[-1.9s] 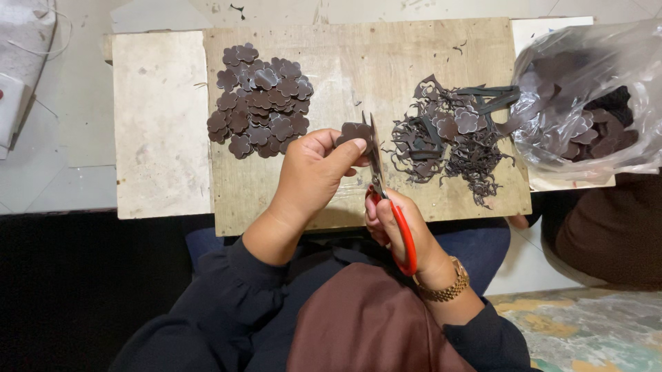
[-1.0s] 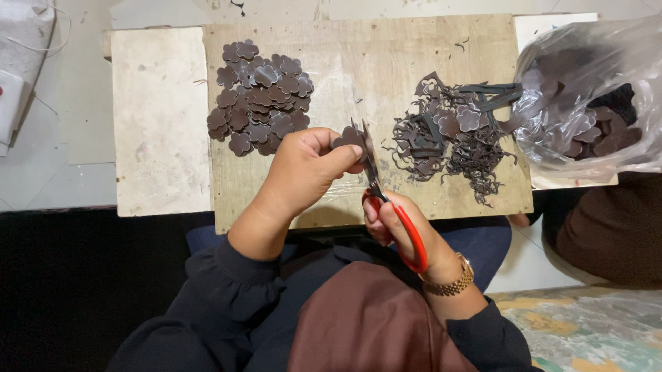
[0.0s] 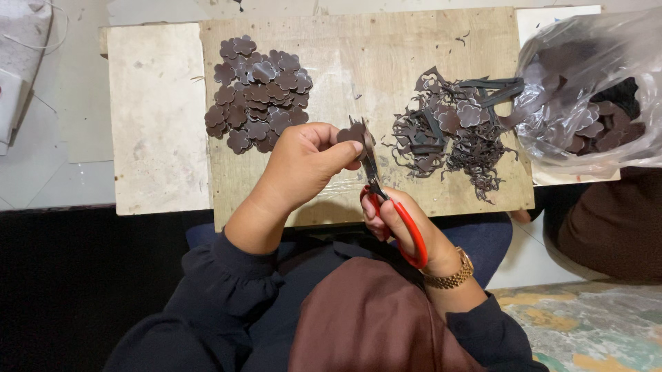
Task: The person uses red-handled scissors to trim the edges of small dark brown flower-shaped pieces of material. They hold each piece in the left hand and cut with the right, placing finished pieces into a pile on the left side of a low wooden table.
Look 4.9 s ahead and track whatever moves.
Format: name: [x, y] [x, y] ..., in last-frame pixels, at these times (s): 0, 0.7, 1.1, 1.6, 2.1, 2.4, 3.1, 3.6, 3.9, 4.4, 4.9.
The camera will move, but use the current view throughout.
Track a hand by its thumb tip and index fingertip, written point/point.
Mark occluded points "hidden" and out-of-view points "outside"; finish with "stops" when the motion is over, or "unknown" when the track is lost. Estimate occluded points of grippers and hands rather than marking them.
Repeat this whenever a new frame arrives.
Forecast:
red-handled scissors: [374, 187] [374, 187] [374, 186] [377, 187] [380, 184] stops
dark brown flower-shaped piece: [352, 137] [353, 141] [353, 141] [361, 148] [366, 149] [373, 147] [369, 149] [368, 150] [368, 149] [363, 149] [356, 146]
left hand: [356, 146]/[355, 155] [357, 149]/[357, 158] [357, 149]/[355, 156] [362, 153]/[361, 150] [365, 152]/[364, 151] [370, 148]/[369, 151] [367, 149]/[369, 149] [368, 149]/[367, 150] [368, 148]/[367, 148] [361, 144]/[365, 144] [355, 141]/[360, 142]
right hand: [386, 201]/[372, 219] [381, 205]/[367, 215] [382, 203]/[370, 215] [390, 209]/[359, 208] [391, 205]/[358, 200] [399, 207]/[360, 179] [391, 204]/[363, 200] [385, 200]/[373, 208] [388, 198]/[378, 210] [386, 198]/[380, 213] [381, 197]/[377, 213]

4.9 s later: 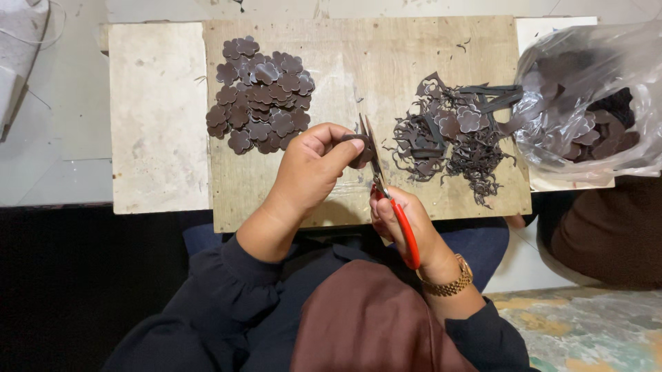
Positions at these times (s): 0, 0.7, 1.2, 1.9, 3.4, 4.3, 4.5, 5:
dark brown flower-shaped piece: [357, 149] [348, 146] [345, 140] [352, 142] [362, 143] stops
left hand: [356, 144]/[361, 146] [351, 144]/[351, 147] [350, 143]/[352, 141] [357, 149]/[357, 145] [364, 154]/[359, 142] stops
right hand: [380, 200]/[376, 217] [378, 204]/[376, 218] [382, 200]/[378, 217] [379, 208]/[362, 215] [382, 211]/[368, 215] stops

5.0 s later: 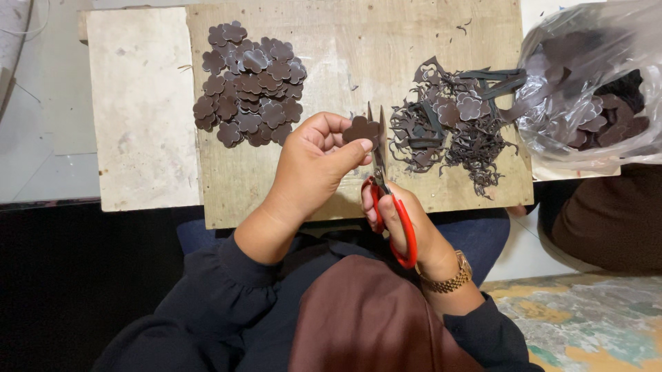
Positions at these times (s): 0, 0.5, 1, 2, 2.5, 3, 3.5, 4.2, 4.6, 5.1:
dark brown flower-shaped piece: [361, 131] [356, 130] [359, 132] [352, 133] [355, 139] [357, 142] stops
left hand: [362, 143]/[355, 130] [357, 142]/[352, 127] [361, 144]/[354, 130] [349, 142]/[338, 124] [354, 149]/[341, 129] [358, 154]/[347, 134] [358, 153]/[350, 141] [362, 156]/[357, 148] stops
right hand: [384, 198]/[366, 208] [386, 200]/[374, 212] [387, 204]/[368, 211] [378, 201]/[375, 215] [381, 210]/[371, 215] [381, 213]/[368, 209] [387, 211]/[365, 210] [396, 218]/[364, 209] [391, 218]/[371, 213] [395, 213]/[368, 213]

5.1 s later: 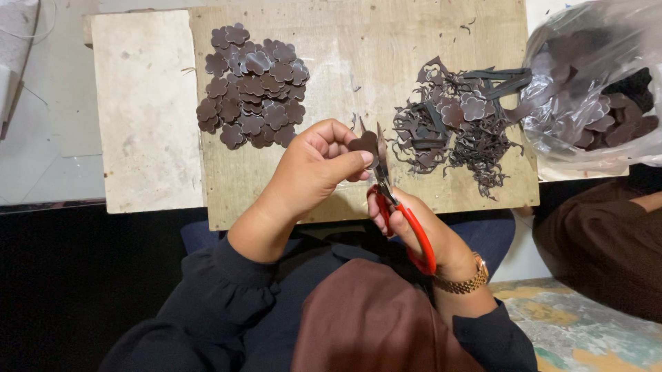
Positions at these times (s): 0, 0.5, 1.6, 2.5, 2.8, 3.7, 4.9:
dark brown flower-shaped piece: [364, 146] [362, 145] [369, 152] [373, 160] [372, 158] [376, 155] [356, 154]
left hand: [365, 156]/[358, 148] [364, 156]/[355, 148] [367, 159]/[361, 154] [372, 161]/[370, 157] [371, 156]/[369, 154] [371, 153]/[367, 151] [359, 151]/[360, 153]
right hand: [398, 215]/[371, 214] [394, 218]/[377, 215] [403, 223]/[369, 212] [395, 213]/[366, 208] [403, 216]/[370, 207] [392, 203]/[380, 212] [391, 212]/[374, 220]

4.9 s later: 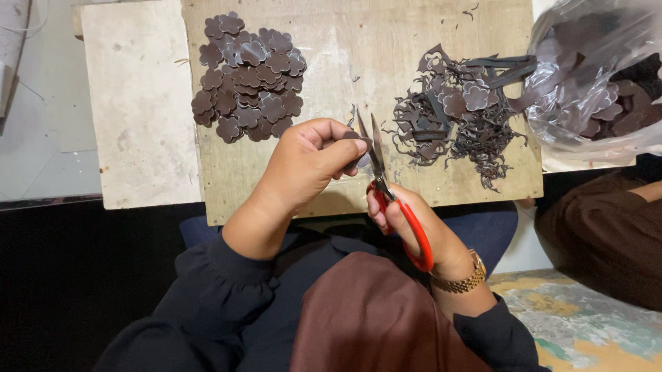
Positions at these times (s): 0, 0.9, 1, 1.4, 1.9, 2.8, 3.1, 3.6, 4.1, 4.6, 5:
red-handled scissors: [381, 183] [381, 181] [380, 183] [379, 183] [397, 172] [459, 166] [501, 170] [527, 163] [523, 156] [518, 159] [517, 159]
dark brown flower-shaped piece: [356, 147] [349, 142] [349, 143] [350, 148] [353, 143] [264, 105] hidden hidden hidden hidden hidden
left hand: [359, 143]/[360, 145] [355, 142]/[355, 142] [356, 143]/[356, 144] [358, 147]/[357, 151] [352, 141]/[362, 141] [281, 106]/[244, 73] [362, 191]/[338, 128] [398, 156]/[365, 81] [417, 141]/[374, 73] [421, 158]/[398, 82] [409, 131]/[406, 120]
right hand: [392, 206]/[375, 213] [385, 206]/[375, 212] [386, 208]/[373, 212] [384, 207]/[377, 215] [400, 187]/[389, 203] [453, 181]/[438, 185] [496, 181]/[472, 180] [532, 158]/[495, 161] [525, 146]/[490, 154] [513, 147]/[488, 156] [512, 149]/[486, 157]

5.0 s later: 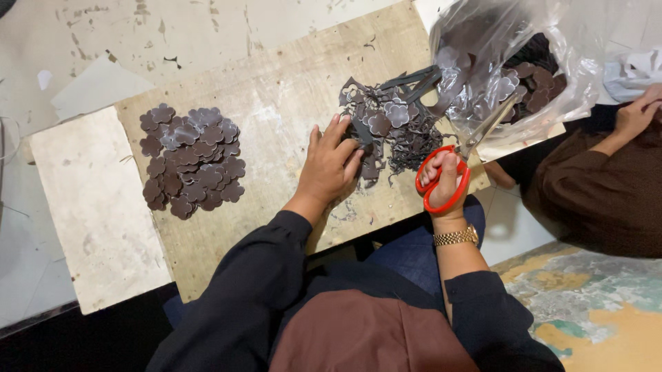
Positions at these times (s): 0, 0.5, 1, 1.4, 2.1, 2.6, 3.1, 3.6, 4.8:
red-handled scissors: [463, 151] [461, 152] [459, 154] [461, 153] [463, 153] [465, 150] [470, 148] [468, 146] [475, 140]
dark brown flower-shaped piece: [380, 124] [380, 124] [380, 124] [379, 123] hidden hidden [324, 201] [302, 201] hidden
left hand: [362, 152]/[356, 142] [357, 146]/[337, 134] [389, 175]/[357, 124] [380, 137]/[373, 114] [375, 223]/[383, 193] [360, 164]/[356, 157] [320, 205]/[318, 198] [303, 197]/[298, 194] [366, 183]/[361, 180]
right hand: [454, 144]/[436, 157] [449, 147]/[434, 160] [448, 148]/[433, 161] [448, 148]/[434, 162] [450, 147]/[436, 160] [449, 143]/[438, 158] [454, 145]/[443, 157] [450, 142]/[441, 155] [458, 128]/[444, 146]

